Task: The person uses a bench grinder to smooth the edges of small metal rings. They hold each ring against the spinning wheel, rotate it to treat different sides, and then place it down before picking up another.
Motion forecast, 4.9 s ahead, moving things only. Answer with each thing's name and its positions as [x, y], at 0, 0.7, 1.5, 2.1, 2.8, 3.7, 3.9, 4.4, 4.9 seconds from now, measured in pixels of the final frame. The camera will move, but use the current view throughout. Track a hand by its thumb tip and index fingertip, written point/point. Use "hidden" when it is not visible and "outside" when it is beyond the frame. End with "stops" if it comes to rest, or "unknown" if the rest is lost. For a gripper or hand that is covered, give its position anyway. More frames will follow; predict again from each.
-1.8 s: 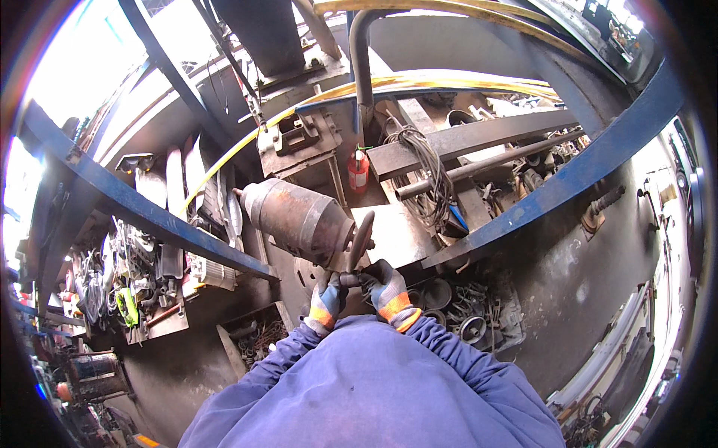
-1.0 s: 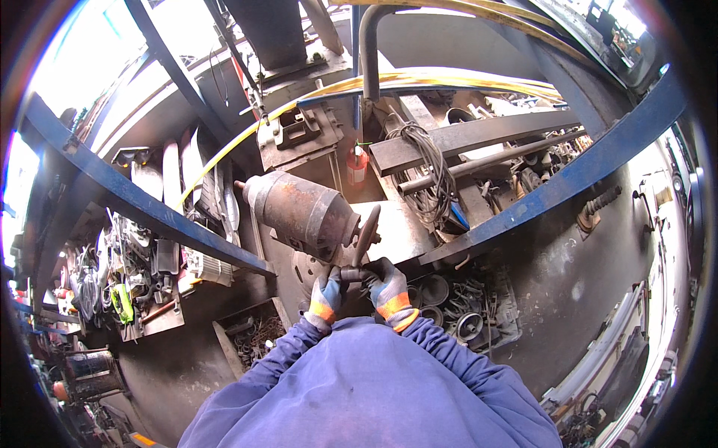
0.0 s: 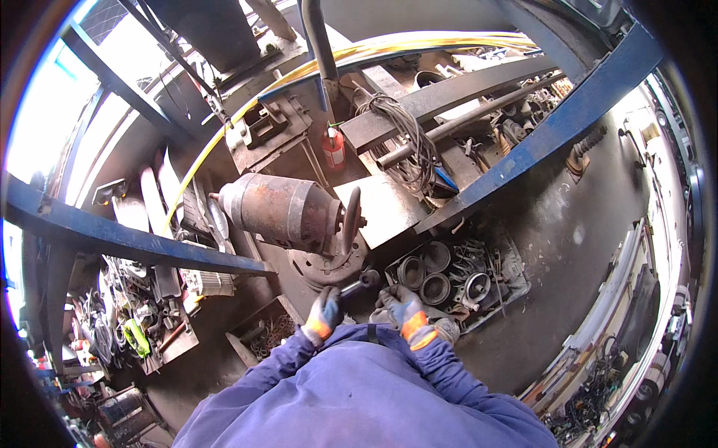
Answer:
short metal ring (bushing): [369, 279] hidden hidden hidden [432, 262] [486, 353] [425, 354] [304, 367] [273, 354]
shiny steel pin: [349, 289] [308, 310] [324, 320] hidden hidden [432, 347] [387, 361] [281, 366] [258, 357]
dark metal ring: [390, 301] [410, 335] [428, 366] hidden hidden hidden [434, 382] [326, 396] [294, 387]
left hand: [338, 291]/[342, 292] [295, 308]/[315, 307] [320, 316]/[326, 324] [337, 319]/[331, 315] [314, 326]/[310, 325] [454, 353]/[449, 345] [414, 369]/[422, 347] [301, 376]/[312, 348] [268, 364]/[282, 337]
right hand: [381, 292]/[381, 296] [471, 317]/[474, 316] [444, 351]/[433, 351] [428, 272]/[428, 271] [434, 266]/[431, 265] [497, 357]/[484, 352] [447, 352]/[429, 355] [318, 364]/[311, 382] [274, 356]/[276, 363]

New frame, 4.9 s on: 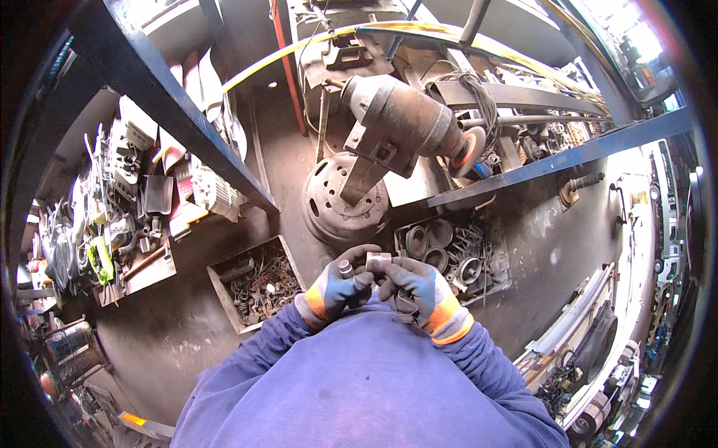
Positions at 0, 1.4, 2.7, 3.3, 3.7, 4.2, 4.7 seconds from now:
short metal ring (bushing): [378, 262] [434, 235] [434, 190] stops
left hand: [373, 274]/[377, 247] [424, 228]/[422, 225] [422, 178]/[425, 185] [419, 179]/[422, 183] [411, 182]/[414, 182] [414, 180]/[419, 186] [416, 180]/[421, 185]
right hand: [392, 260]/[380, 273] [449, 234]/[448, 232] [452, 189]/[447, 193] [448, 188]/[444, 195] [450, 187]/[448, 193] stops

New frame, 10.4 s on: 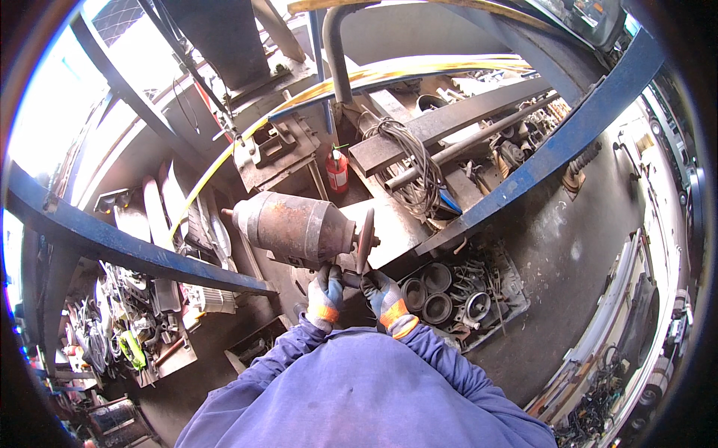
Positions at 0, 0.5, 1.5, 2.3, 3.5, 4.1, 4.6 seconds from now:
short metal ring (bushing): [352, 280] [355, 280] [364, 283] [392, 305] [362, 282] stops
left hand: [334, 268]/[338, 272] [337, 269]/[340, 272] [349, 280]/[353, 277] [314, 289]/[319, 286] [360, 290]/[360, 284] [356, 282]/[358, 283] [363, 284]/[369, 280]
right hand: [361, 280]/[362, 280] [363, 280]/[364, 275] [376, 284]/[380, 278] [381, 316]/[387, 296] [365, 287]/[361, 283] [362, 280]/[362, 278] [372, 284]/[371, 273]

